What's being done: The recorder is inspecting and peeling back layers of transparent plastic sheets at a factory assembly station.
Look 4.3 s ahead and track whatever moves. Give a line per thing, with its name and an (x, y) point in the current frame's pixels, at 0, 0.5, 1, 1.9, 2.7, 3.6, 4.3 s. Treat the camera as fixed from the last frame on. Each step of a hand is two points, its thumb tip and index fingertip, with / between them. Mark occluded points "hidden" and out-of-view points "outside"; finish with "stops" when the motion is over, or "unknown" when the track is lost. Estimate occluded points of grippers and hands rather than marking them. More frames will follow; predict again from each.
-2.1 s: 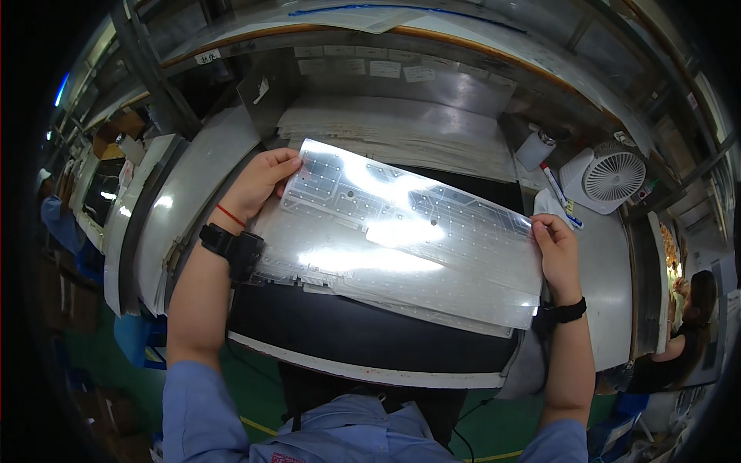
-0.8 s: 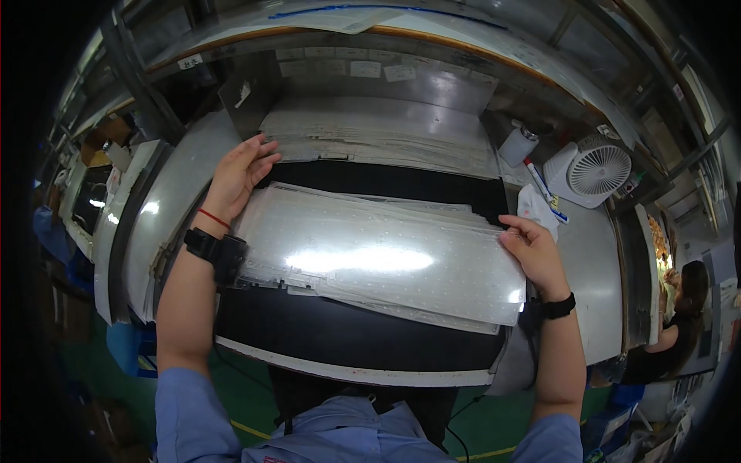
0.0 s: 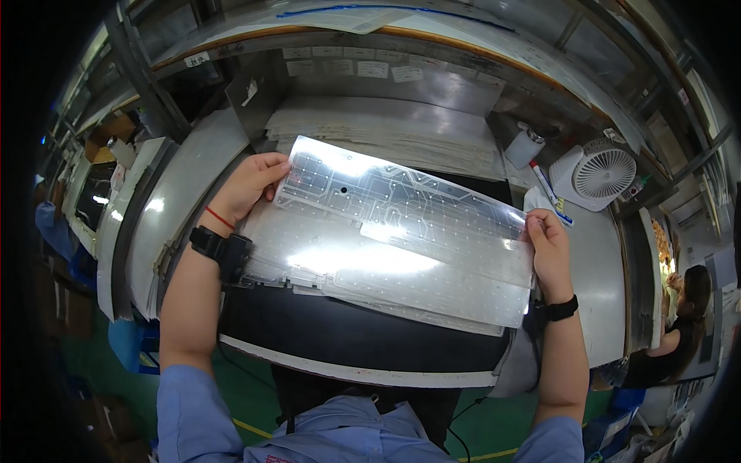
transparent circuit sheet: hidden hidden hidden (389, 253) (391, 246) (405, 205) (403, 186)
left hand: (288, 163)/(296, 171) (289, 164)/(298, 167) (288, 163)/(298, 167) (264, 142)/(276, 137) (270, 144)/(283, 145) (291, 164)/(300, 169) (277, 150)/(285, 154)
right hand: (531, 218)/(525, 216) (529, 219)/(524, 216) (532, 218)/(526, 212) (511, 239)/(507, 224) (516, 235)/(512, 230) (524, 225)/(521, 218) (528, 222)/(532, 200)

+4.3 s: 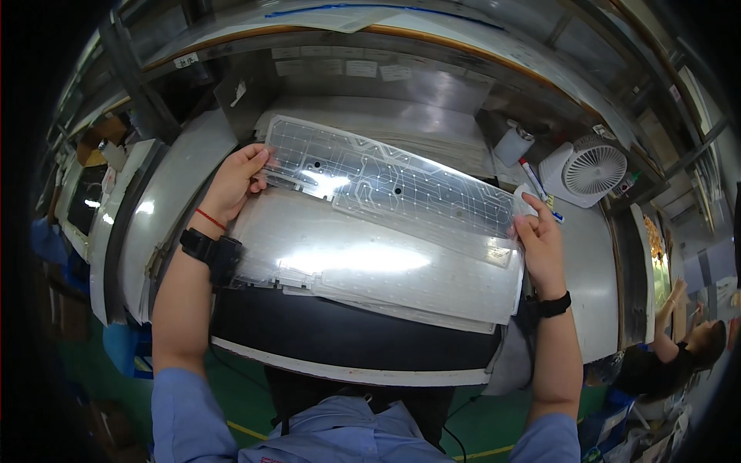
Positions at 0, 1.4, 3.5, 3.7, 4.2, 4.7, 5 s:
transparent circuit sheet: hidden (380, 240) (394, 172) (394, 193) (397, 184) stops
right hand: (518, 219)/(522, 197) (513, 224)/(508, 224) (539, 212)/(528, 213) (537, 212)/(528, 209) (525, 215)/(522, 207) stops

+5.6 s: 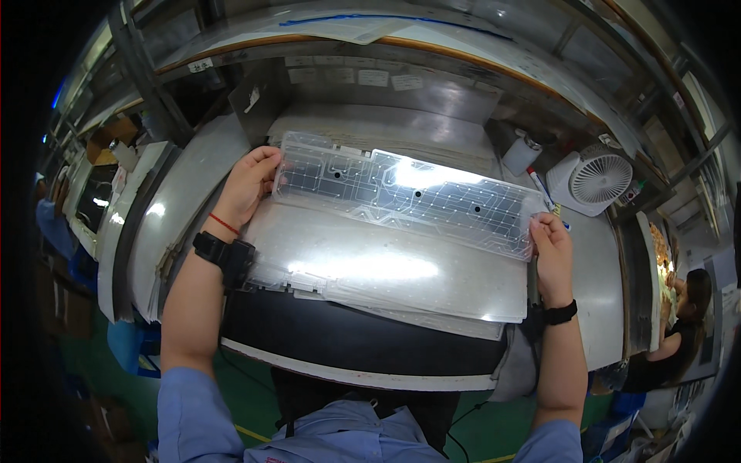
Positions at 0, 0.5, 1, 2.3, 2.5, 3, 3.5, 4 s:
transparent circuit sheet: hidden hidden hidden (393, 251) (391, 250) (401, 229) (404, 206) (409, 183)
left hand: (275, 154)/(283, 155) (272, 148)/(280, 151) (273, 155)/(281, 155) (290, 178)/(295, 161) (284, 167)/(290, 158) (278, 154)/(296, 167) (283, 164)/(290, 167) (279, 159)/(286, 162)
right hand: (536, 222)/(532, 220) (539, 223)/(536, 215) (540, 218)/(539, 205) (509, 249)/(508, 235) (511, 247)/(510, 235) (523, 230)/(519, 223) (533, 221)/(527, 213) (531, 222)/(525, 223)

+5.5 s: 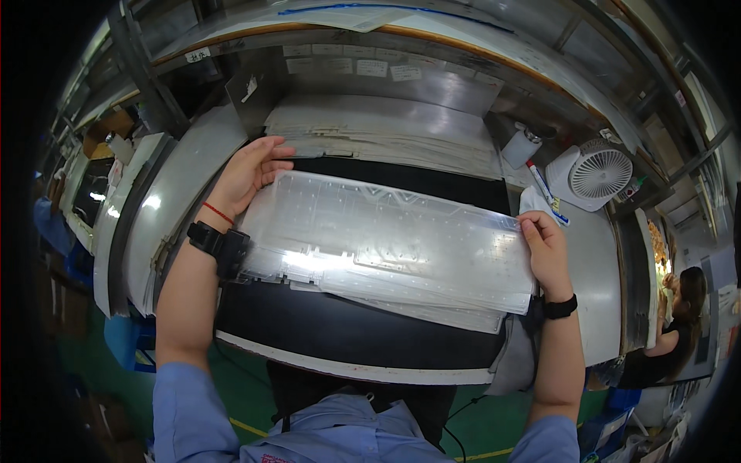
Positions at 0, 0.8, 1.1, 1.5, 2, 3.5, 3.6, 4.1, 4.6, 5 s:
transparent circuit sheet: (394, 231) (406, 180) (398, 152) hidden hidden hidden hidden hidden hidden hidden
transparent circuit sheet: hidden hidden hidden (391, 244) (398, 210) (408, 178) (408, 169) (413, 194) (411, 194) (407, 192)
left hand: (272, 142)/(285, 142) (274, 147)/(282, 150) (264, 143)/(276, 142) (263, 141)/(276, 138) (282, 154)/(295, 162) (276, 148)/(283, 151) (275, 150)/(280, 149) (282, 160)/(291, 148) (281, 157)/(292, 146) (276, 156)/(287, 146)
right hand: (524, 222)/(517, 221) (531, 215)/(520, 213) (525, 218)/(517, 213) (508, 236)/(505, 227) (522, 222)/(517, 217) (534, 215)/(529, 214) (538, 217)/(537, 212) (545, 220)/(543, 214) stops

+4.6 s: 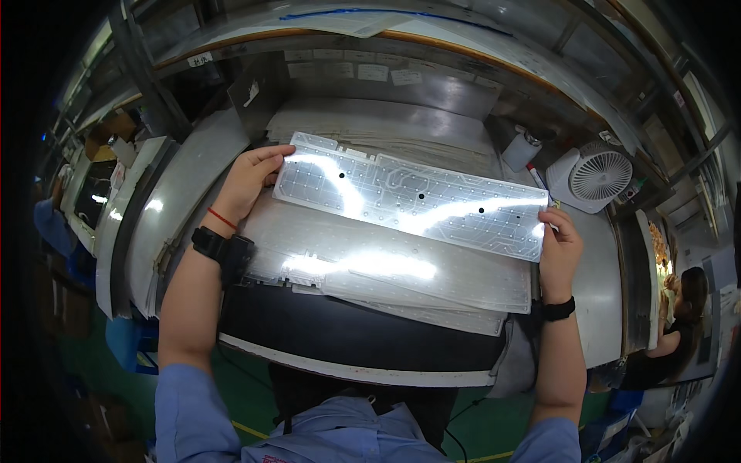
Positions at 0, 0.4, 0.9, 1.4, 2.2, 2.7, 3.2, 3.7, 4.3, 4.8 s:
transparent circuit sheet: hidden hidden hidden hidden (396, 246) (397, 246) (407, 226) (401, 202) (377, 223) (395, 204)
left hand: (283, 161)/(293, 151) (278, 161)/(288, 150) (279, 161)/(288, 148) (274, 149)/(282, 144) (263, 140)/(274, 135) (296, 172)/(308, 170) (377, 279)/(392, 258) (378, 267)/(393, 252) (373, 263)/(393, 250) (371, 281)/(377, 283)
right hand: (544, 226)/(541, 216) (543, 227)/(539, 218) (543, 227)/(539, 217) (544, 219)/(543, 211) (514, 234)/(513, 228) (509, 239)/(506, 226) (515, 225)/(512, 215) (531, 222)/(528, 211) (524, 229)/(521, 217) (530, 223)/(527, 211)

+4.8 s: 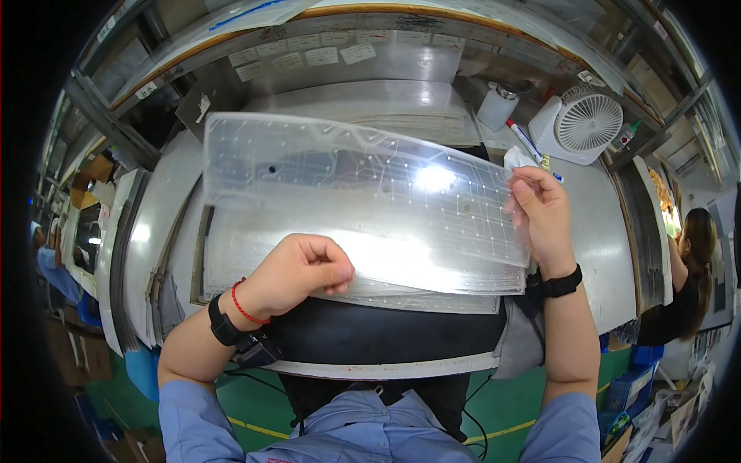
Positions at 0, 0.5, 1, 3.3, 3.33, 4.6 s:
transparent circuit sheet: (365, 188) (385, 218) (384, 201) (380, 166) (380, 166) hidden
left hand: (345, 276)/(353, 276) (338, 338)/(345, 343) (230, 149)/(252, 156) (241, 166)/(249, 151) (241, 166)/(250, 151) (228, 150)/(238, 143)
right hand: (516, 185)/(510, 171) (502, 195)/(497, 183) (513, 183)/(508, 173) (531, 177)/(521, 163) (530, 176)/(522, 164) (506, 191)/(504, 189)

